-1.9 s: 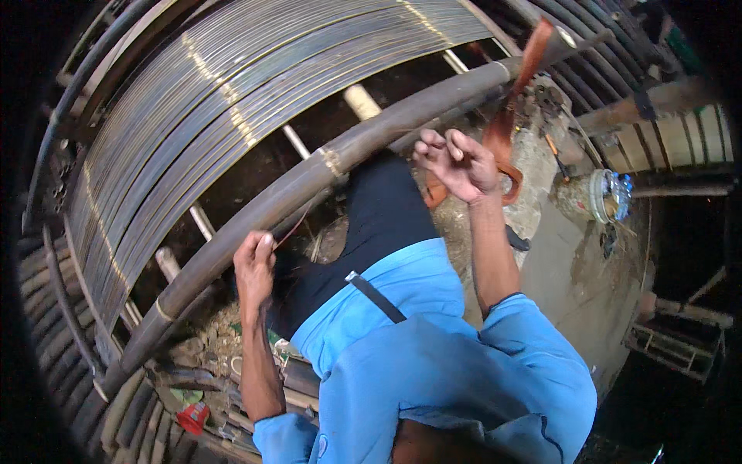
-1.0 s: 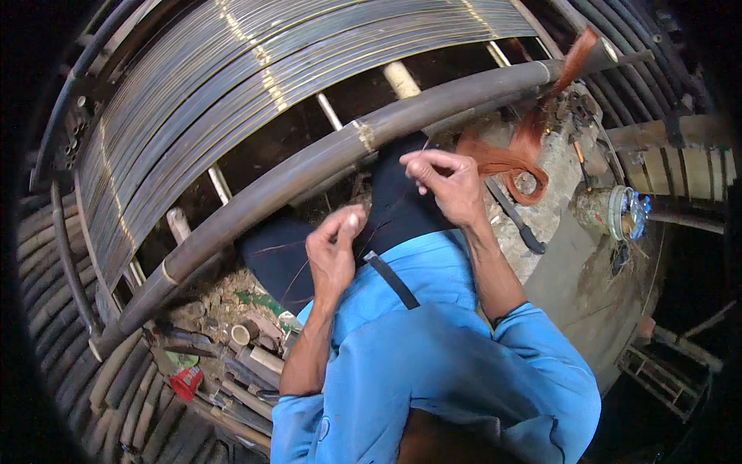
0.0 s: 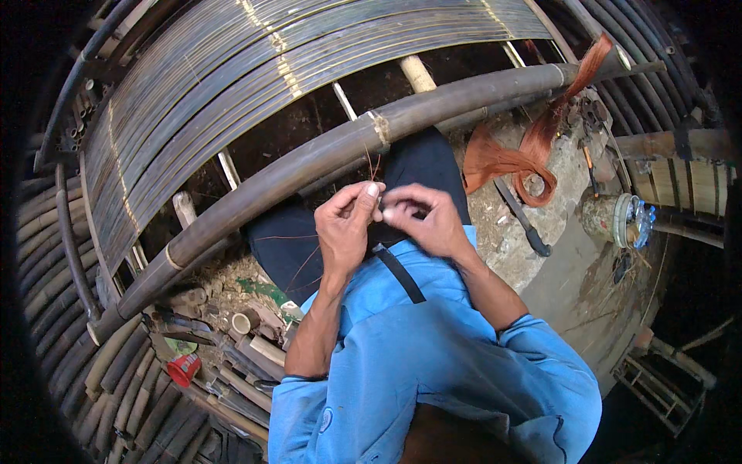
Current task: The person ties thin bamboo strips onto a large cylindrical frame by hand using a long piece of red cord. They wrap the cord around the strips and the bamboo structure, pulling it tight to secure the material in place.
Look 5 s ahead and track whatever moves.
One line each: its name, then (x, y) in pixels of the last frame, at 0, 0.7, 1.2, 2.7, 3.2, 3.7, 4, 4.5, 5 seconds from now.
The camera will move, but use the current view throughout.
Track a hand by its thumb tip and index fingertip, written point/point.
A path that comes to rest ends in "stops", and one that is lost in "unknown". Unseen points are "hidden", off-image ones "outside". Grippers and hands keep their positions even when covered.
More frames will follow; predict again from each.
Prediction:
thin red cord strand: (374, 195) (381, 208) (383, 221) (340, 282) (359, 252) (366, 259) (368, 242) (356, 189) (327, 230)
left hand: (373, 188)/(380, 186) (377, 202)/(373, 190) (343, 197)/(340, 194) (335, 295)/(333, 292) (292, 289)/(293, 287) (218, 298)/(214, 297) (235, 273)/(230, 276) (192, 233)/(197, 239) (251, 267)/(243, 266)
right hand: (388, 214)/(387, 204) (388, 198)/(387, 198) (431, 189)/(427, 189) (337, 241)/(338, 248) (419, 206)/(418, 209) (507, 194)/(508, 199) (511, 187)/(513, 189) (461, 185)/(457, 188) (412, 185)/(410, 190)

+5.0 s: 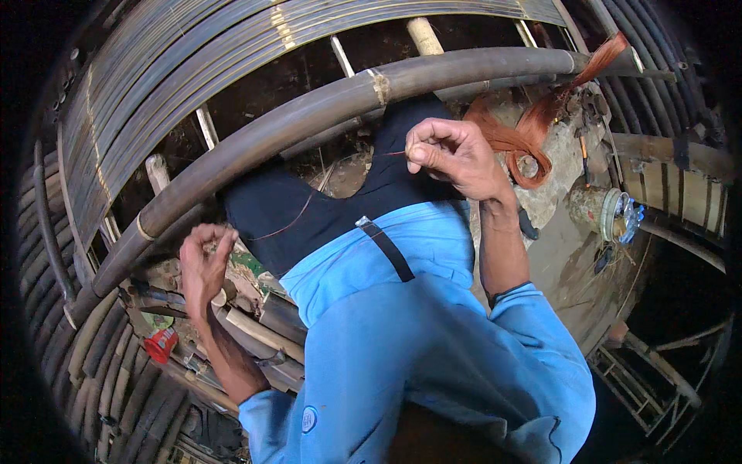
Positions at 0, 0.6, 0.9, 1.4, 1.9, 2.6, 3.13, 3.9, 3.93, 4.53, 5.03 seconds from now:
thin red cord strand: (313, 195) (401, 148) (321, 169) (375, 188) (348, 163) (335, 138) (383, 154) (380, 167) (379, 167) (360, 176) (378, 149)
left hand: (228, 235)/(219, 234) (354, 162)/(358, 167) (309, 175)/(316, 180) (323, 208)/(324, 214) (134, 248)/(139, 249) (260, 144)/(272, 146) (280, 212)/(285, 217) (254, 249)/(256, 255) (254, 249)/(255, 256) (267, 184)/(270, 179) (366, 157)/(367, 149)
right hand: (414, 151)/(411, 156) (450, 142)/(451, 138) (409, 218)/(407, 209) (434, 172)/(437, 172) (551, 117)/(548, 128) (413, 127)/(409, 147) (492, 97)/(486, 86) (509, 96)/(501, 89) (510, 95)/(502, 89) (463, 103)/(455, 101) (381, 136)/(381, 131)

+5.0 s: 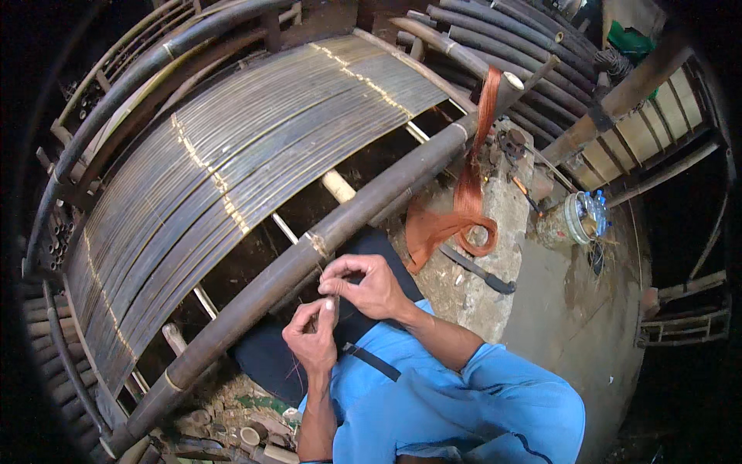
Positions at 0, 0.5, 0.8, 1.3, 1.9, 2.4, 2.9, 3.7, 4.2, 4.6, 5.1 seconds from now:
thin red cord strand: (328, 296) (321, 298) (321, 314) (333, 311) (336, 311) (336, 308) (343, 310) (277, 327) (243, 343) (249, 394) (250, 429)
left hand: (323, 303)/(322, 297) (315, 296)/(314, 287) (315, 301)/(314, 290) (314, 298)/(321, 293) (328, 300)/(335, 295) (331, 299)/(338, 295) (334, 300)/(341, 303) (222, 388)/(222, 389) unknown
right hand: (324, 288)/(324, 283) (329, 307)/(327, 302) (329, 317)/(327, 310) (340, 303)/(343, 298) (339, 312)/(345, 307) (341, 308)/(344, 303) (342, 291)/(340, 283) (346, 178)/(364, 194) (326, 144)/(326, 147) (463, 60)/(463, 59) (465, 103)/(469, 101)

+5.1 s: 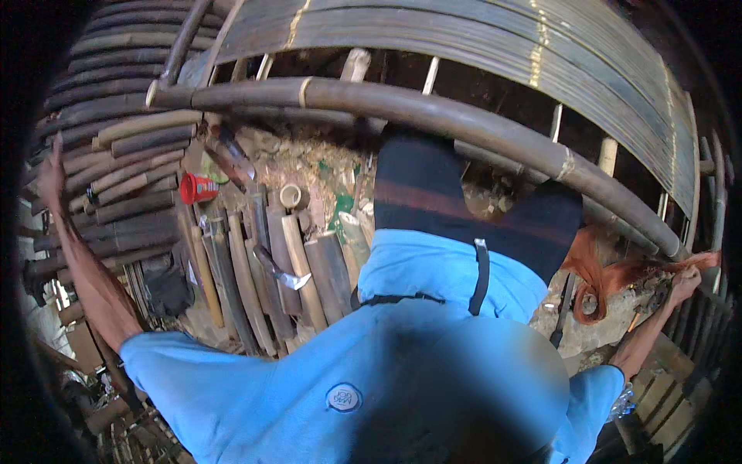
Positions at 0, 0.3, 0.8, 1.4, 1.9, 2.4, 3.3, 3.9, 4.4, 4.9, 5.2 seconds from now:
thin red cord strand: (417, 200) (320, 397) (412, 265) (562, 241) (701, 206) (694, 223) (420, 154) (480, 139) (408, 128) (481, 214) (480, 154)
left hand: (74, 180)/(71, 173) (83, 304)/(90, 311) (102, 292)/(113, 302) (91, 201)/(91, 196) outside outside (544, 277)/(530, 261) (299, 81)/(280, 69) (509, 208)/(518, 196) (348, 187)/(342, 186) (182, 161)/(181, 173)
right hand: (693, 263)/(694, 265) (689, 260)/(690, 260) (706, 197)/(709, 199) (691, 247)/(696, 250) (716, 196)/(699, 145) (727, 251)/(710, 219) (593, 255)/(572, 185) (625, 247)/(624, 259) (583, 223)/(624, 182) (698, 309)/(700, 301) (670, 368)/(665, 377)

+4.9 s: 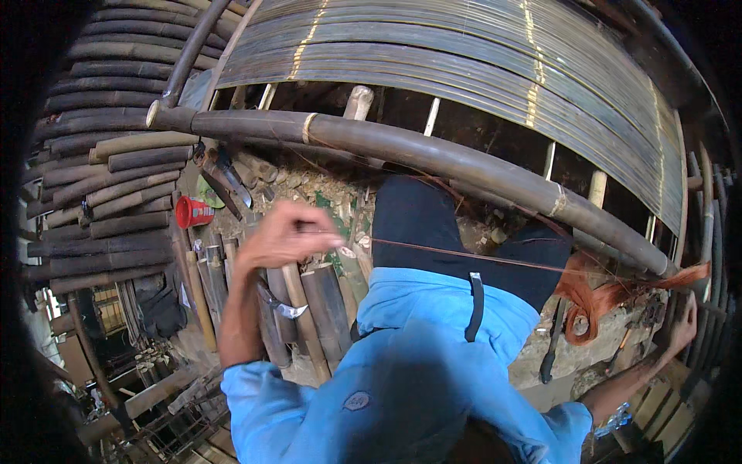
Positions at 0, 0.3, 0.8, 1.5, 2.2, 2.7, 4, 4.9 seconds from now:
thin red cord strand: (464, 254) (458, 195) (487, 226) (516, 254) (485, 260) (474, 262) (486, 274) (580, 273)
left hand: (337, 244)/(332, 242) (176, 216)/(175, 228) (611, 353)/(647, 302) (490, 255)/(482, 248) (326, 150)/(323, 144) (336, 152)/(340, 166) (471, 247)/(469, 240) (636, 272)/(626, 242)
right hand: (689, 301)/(691, 292) (671, 358)/(668, 368) (702, 299)/(705, 274) (626, 253)/(641, 219) (671, 314)/(669, 305) (669, 299)/(663, 294) (685, 318)/(677, 315) (662, 261)/(660, 227)

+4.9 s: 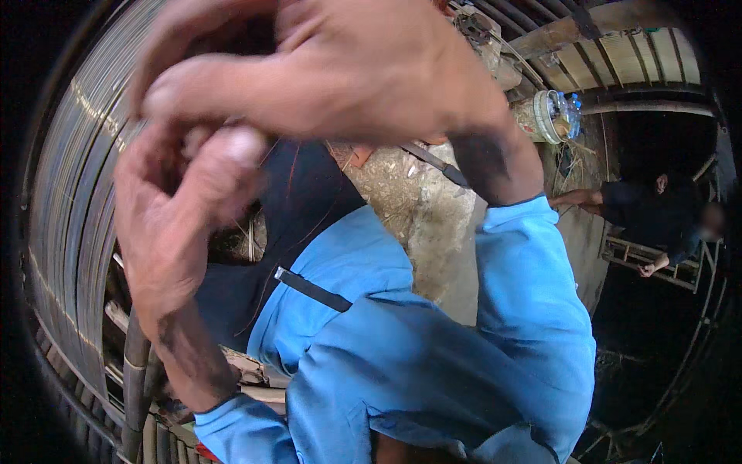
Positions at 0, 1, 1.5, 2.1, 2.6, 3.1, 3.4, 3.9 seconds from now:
thin red cord strand: (290, 174) (261, 206) (261, 206) (261, 206) (261, 206) hidden hidden hidden
bundle of red-orange cord: (357, 153) (411, 106) (413, 113) (369, 133) (344, 138) (357, 146) (380, 111) (380, 111)
thin red cord strand: hidden hidden hidden hidden (362, 158) (387, 146) (292, 159) (224, 283)
left hand: (240, 141)/(229, 120) (92, 355)/(103, 352) (127, 296)/(132, 302) (355, 141)/(360, 144) (329, 153)/(322, 146) (309, 151)/(304, 151) (269, 185)/(262, 170) (194, 293)/(198, 304)
right hand: (178, 116)/(166, 87) (383, 107)/(389, 96) (419, 119)/(430, 120) (372, 159)/(368, 155) (369, 159)/(366, 154) (416, 117)/(405, 118) (320, 185)/(321, 178) (255, 280)/(257, 264)

